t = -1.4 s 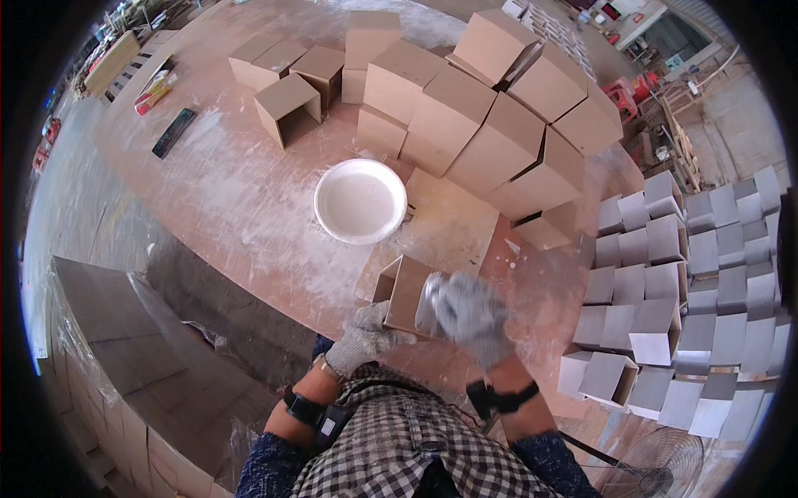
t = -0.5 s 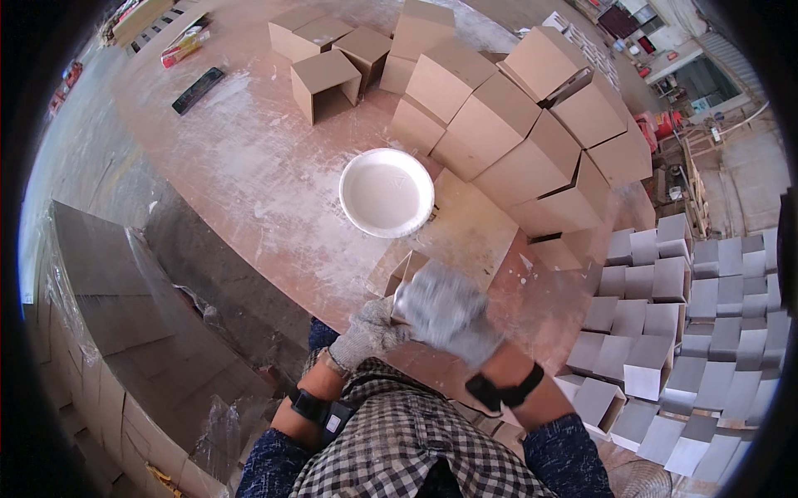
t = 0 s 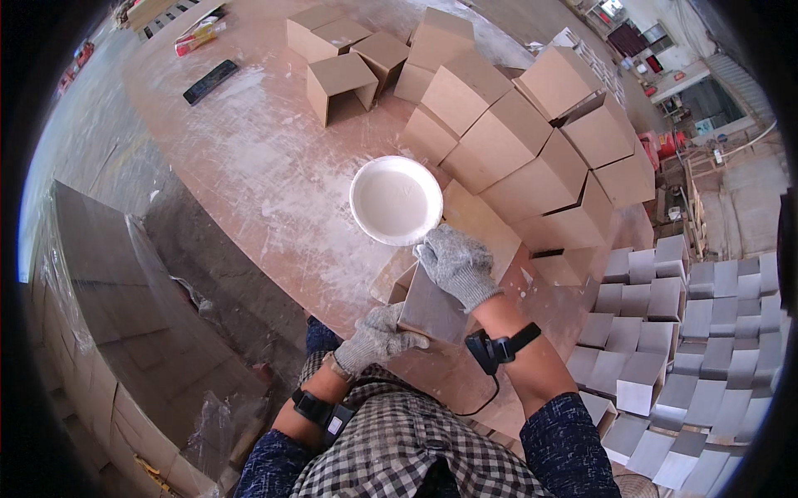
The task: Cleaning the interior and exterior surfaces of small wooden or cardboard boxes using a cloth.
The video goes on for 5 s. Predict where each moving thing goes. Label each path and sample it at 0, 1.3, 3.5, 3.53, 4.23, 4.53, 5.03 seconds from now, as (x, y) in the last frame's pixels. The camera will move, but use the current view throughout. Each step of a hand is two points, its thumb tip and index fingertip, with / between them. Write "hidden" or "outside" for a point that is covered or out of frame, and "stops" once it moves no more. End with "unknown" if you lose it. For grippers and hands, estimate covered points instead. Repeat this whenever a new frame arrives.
small open-ended wooden box: (429, 303) (434, 292) (419, 318) (425, 315) (424, 308) (437, 285) (429, 305)
white-stained cloth: (424, 255) (417, 357) (414, 286) (421, 275) (432, 276) (384, 314) (497, 327)
left hand: (428, 346)/(428, 320) (425, 333)/(423, 316) (411, 346)/(415, 328) (414, 349)/(419, 328) (422, 349)/(421, 335) (408, 336)/(409, 323) (416, 349)/(419, 335)
right hand: (421, 258)/(430, 252) (427, 355)/(428, 348) (408, 308)/(410, 301) (413, 293)/(415, 285) (428, 281)/(439, 278) (388, 308)/(397, 300) (502, 311)/(503, 314)

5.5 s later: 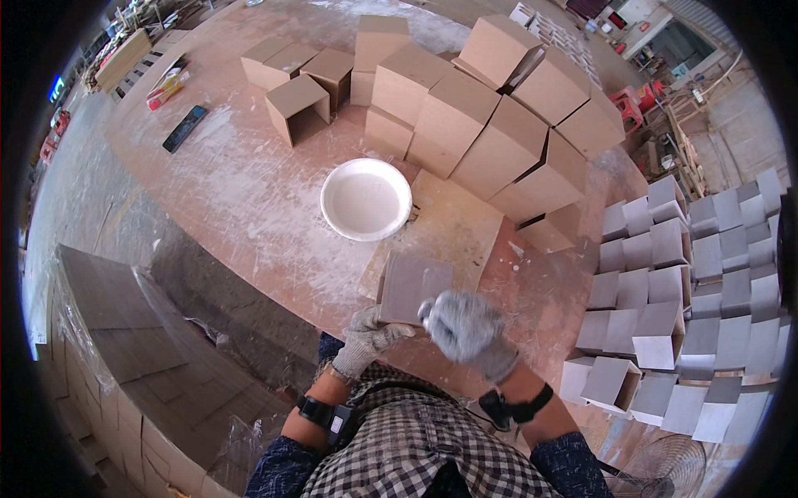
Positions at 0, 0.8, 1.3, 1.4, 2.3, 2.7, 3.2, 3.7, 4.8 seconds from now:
small open-ended wooden box: (413, 289) (399, 275) (420, 296) (417, 301) (406, 302) (400, 304) (416, 289) (431, 305) (431, 304)
white-stained cloth: (430, 315) (396, 312) (407, 252) (390, 253) (512, 300) (477, 303) (557, 339) (506, 357) (436, 258)
left hand: (410, 335)/(410, 321) (413, 332)/(412, 318) (415, 337)/(414, 321) (417, 338)/(414, 321) (391, 360)/(412, 341) (389, 362)/(411, 349) (396, 357)/(421, 337) (423, 342)/(419, 329) (430, 339)/(429, 325)
right hand: (431, 321)/(440, 317) (397, 308)/(405, 298) (401, 242)/(417, 243) (387, 247)/(399, 246) (533, 280)/(524, 279) (489, 292)/(494, 300) (599, 329)/(578, 311) (524, 344)/(520, 339) (434, 246)/(447, 257)

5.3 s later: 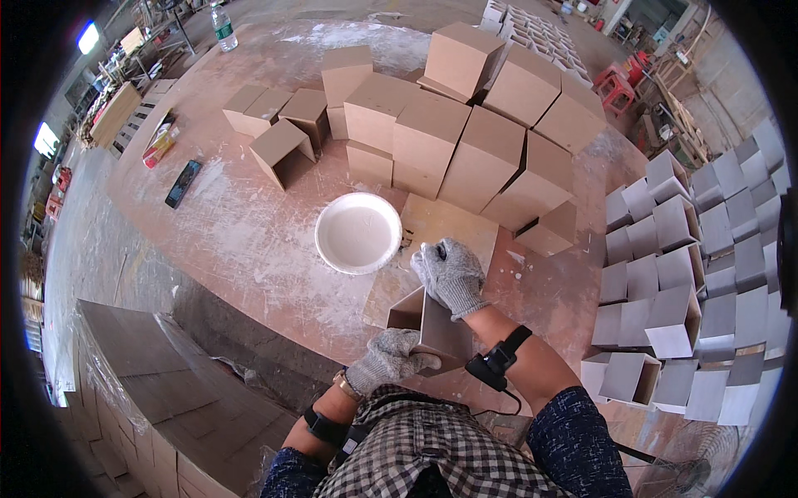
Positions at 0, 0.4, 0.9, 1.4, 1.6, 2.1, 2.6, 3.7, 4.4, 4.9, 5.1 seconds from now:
small open-ended wooden box: (433, 326) (433, 336) (418, 333) (415, 324) (404, 319) (408, 328) (424, 332) (425, 310) (417, 318) (410, 316) (412, 313)
white-stained cloth: (423, 266) (425, 278) (478, 293) (412, 375) (489, 366) (513, 364) (454, 346) (431, 348) (442, 330) (433, 315) (433, 310)
left hand: (437, 368)/(440, 349) (431, 376)/(435, 359) (402, 372)/(406, 354) (403, 363)/(403, 347) (398, 359)/(396, 344) (403, 360)/(404, 349) (419, 306)/(423, 303) (410, 348)/(410, 331) (404, 342)/(406, 335) (400, 329)/(397, 325) (404, 320)/(404, 318)
right hand: (417, 255)/(433, 266) (420, 272)/(436, 277) (493, 269)/(488, 272) (423, 360)/(431, 364) (503, 345)/(483, 362) (548, 337)/(518, 335) (457, 342)/(468, 341) (430, 333)/(445, 334) (437, 320)/(450, 323) (423, 307)/(438, 307) (432, 294)/(444, 295)

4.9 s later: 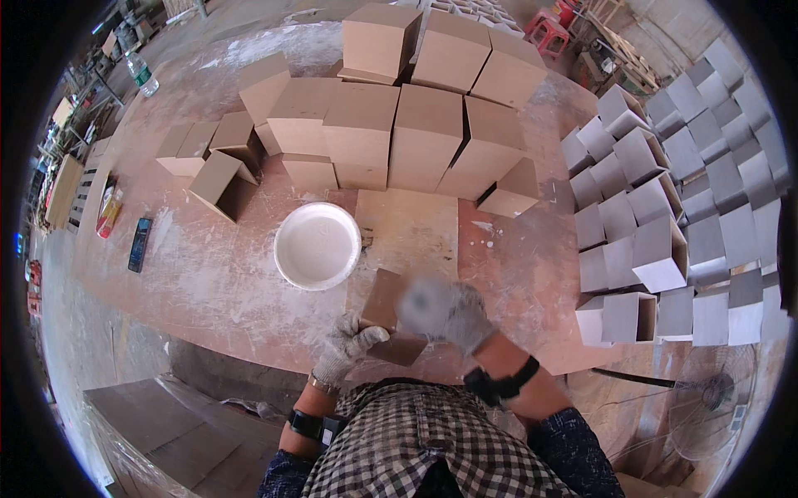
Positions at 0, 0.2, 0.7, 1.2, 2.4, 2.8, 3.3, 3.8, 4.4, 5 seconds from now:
small open-ended wooden box: (393, 316) (394, 312) (394, 330) (380, 320) (374, 325) (375, 337) (387, 330) (397, 337) stops
white-stained cloth: (415, 309) (415, 303) (414, 330) (386, 352) (376, 331) (375, 326) (400, 350) (425, 296) (420, 322) (401, 316)
left hand: (386, 332)/(383, 327) (388, 322)/(388, 319) (391, 345)/(386, 344) (396, 357)/(389, 353) (397, 360)/(394, 354) (396, 360)/(393, 355) (393, 367)/(387, 361) (388, 373)/(383, 359) stops
right hand: (403, 305)/(419, 300) (409, 289)/(422, 285) (409, 322)/(420, 316) (380, 329)/(392, 319) (371, 321)/(385, 314) (373, 306)/(386, 301) (391, 332)/(404, 326) (418, 289)/(430, 292) (414, 322)/(428, 319) (394, 309)/(408, 307)

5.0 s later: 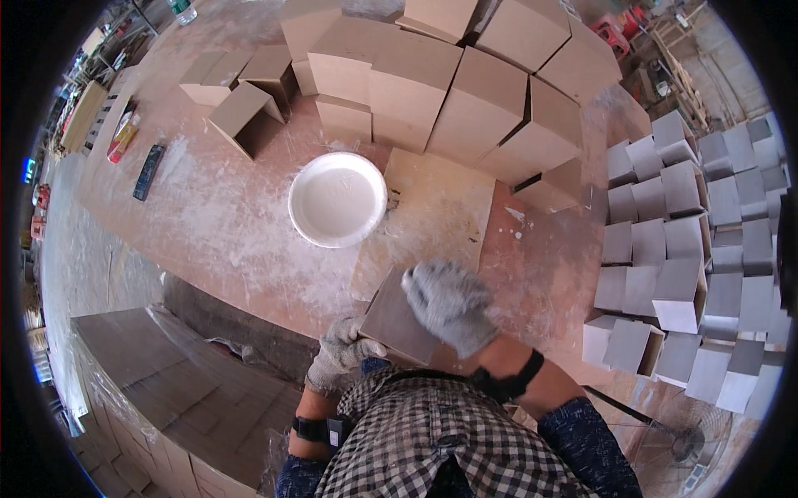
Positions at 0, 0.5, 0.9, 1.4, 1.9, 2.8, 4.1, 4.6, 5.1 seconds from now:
small open-ended wooden box: (401, 317) (404, 319) (407, 315) (400, 325) (400, 324) (381, 271) (339, 241) (378, 255) (430, 291)
white-stained cloth: (415, 293) (404, 265) (405, 256) (441, 312) (477, 284) (388, 401) (450, 361) (485, 335) (484, 323)
left hand: (385, 348)/(381, 332) (385, 352)/(383, 335) (388, 350)/(387, 335) (380, 362)/(375, 352) (376, 364)/(374, 357) (367, 322)/(364, 304) (345, 326)/(354, 310) (379, 340)/(396, 323) (422, 257)/(431, 261)
right hand: (409, 284)/(425, 284) (398, 257)/(411, 256) (397, 260)/(409, 252) (439, 312)/(449, 304) (483, 272)/(491, 277) (379, 400)/(386, 387) (444, 363)/(456, 358) (482, 332)/(490, 331) (484, 313)/(492, 315)

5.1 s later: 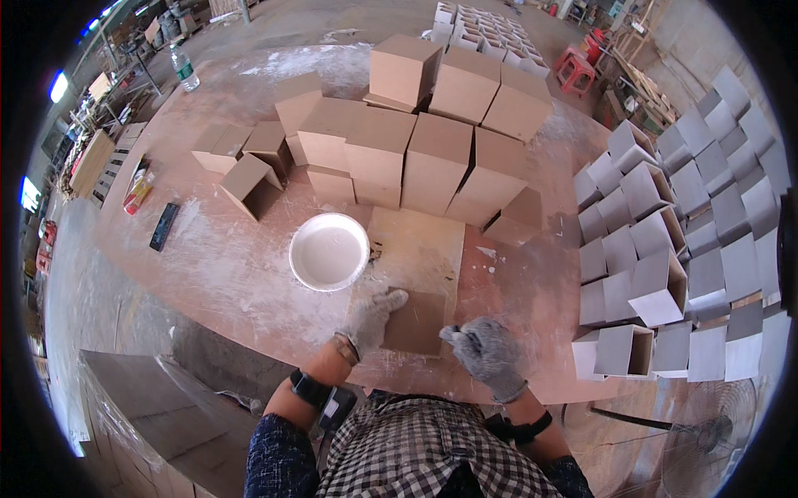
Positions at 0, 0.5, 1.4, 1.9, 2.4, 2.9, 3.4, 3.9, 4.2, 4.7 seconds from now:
small open-ended wooden box: (411, 322) (407, 324) (400, 315) (404, 336) (389, 347) (393, 342) (390, 327) (389, 324) (388, 328) (392, 330)
white-stained cloth: (459, 344) (430, 330) (439, 298) (442, 310) (429, 350) (402, 384) (406, 357) (402, 359) (413, 345) (394, 372)
left hand: (401, 294)/(410, 298) (387, 357)/(395, 338) (409, 360)/(403, 338) (401, 380)/(400, 363) (390, 392)/(393, 373) (382, 387)/(387, 368) stops
right hand: (458, 335)/(466, 336) (424, 327)/(435, 323) (431, 298)/(443, 299) (436, 310)/(443, 314) (430, 338)/(439, 338) (409, 368)/(414, 364) (401, 351)/(413, 351) (409, 346)/(418, 347) (420, 328)/(428, 334) (397, 356)/(409, 359)

